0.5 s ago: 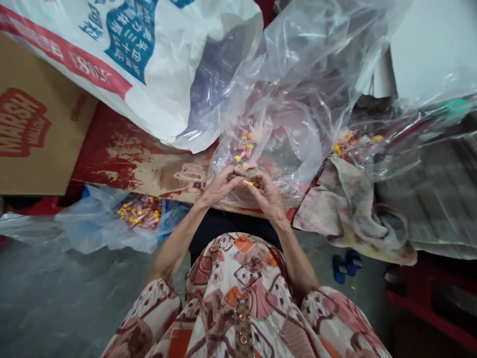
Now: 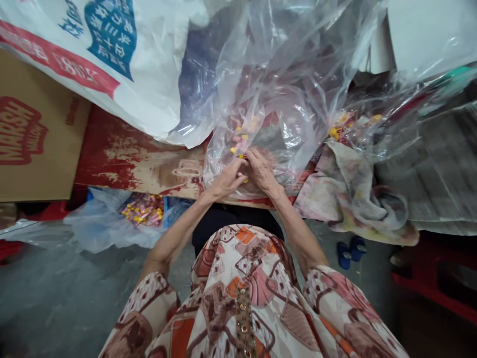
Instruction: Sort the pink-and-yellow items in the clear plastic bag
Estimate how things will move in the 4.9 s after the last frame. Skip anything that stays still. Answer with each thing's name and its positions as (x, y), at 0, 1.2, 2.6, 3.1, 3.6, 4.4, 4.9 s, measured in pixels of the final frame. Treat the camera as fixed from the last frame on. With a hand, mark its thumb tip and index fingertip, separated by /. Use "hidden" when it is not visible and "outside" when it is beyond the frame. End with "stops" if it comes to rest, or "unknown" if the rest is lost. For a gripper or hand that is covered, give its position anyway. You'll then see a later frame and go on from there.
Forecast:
small pink-and-yellow item: (244, 180) (239, 160) (225, 176) (225, 176) (238, 164) (234, 167) (238, 165)
left hand: (243, 177)/(247, 172) (201, 142)/(205, 133) (225, 164)/(227, 165) (227, 161)/(226, 160) (234, 175)/(237, 175) (191, 137)/(196, 130) (198, 127)/(207, 121)
right hand: (247, 162)/(240, 157) (239, 160)/(240, 163) (268, 156)/(262, 157) (249, 135)/(250, 142) (240, 158)/(247, 164) (232, 162)/(236, 169) (238, 161)/(240, 166)

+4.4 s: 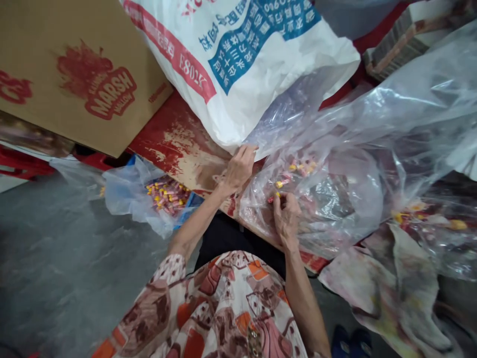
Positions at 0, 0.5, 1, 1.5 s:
small pink-and-yellow item: (274, 197) (280, 197) (290, 187) hidden
left hand: (249, 154)/(255, 149) (254, 145)/(264, 143) (267, 182)/(273, 174) (265, 195)/(266, 196)
right hand: (277, 193)/(275, 199) (285, 195)/(281, 200) (295, 187)/(288, 192) (306, 199)/(298, 199)

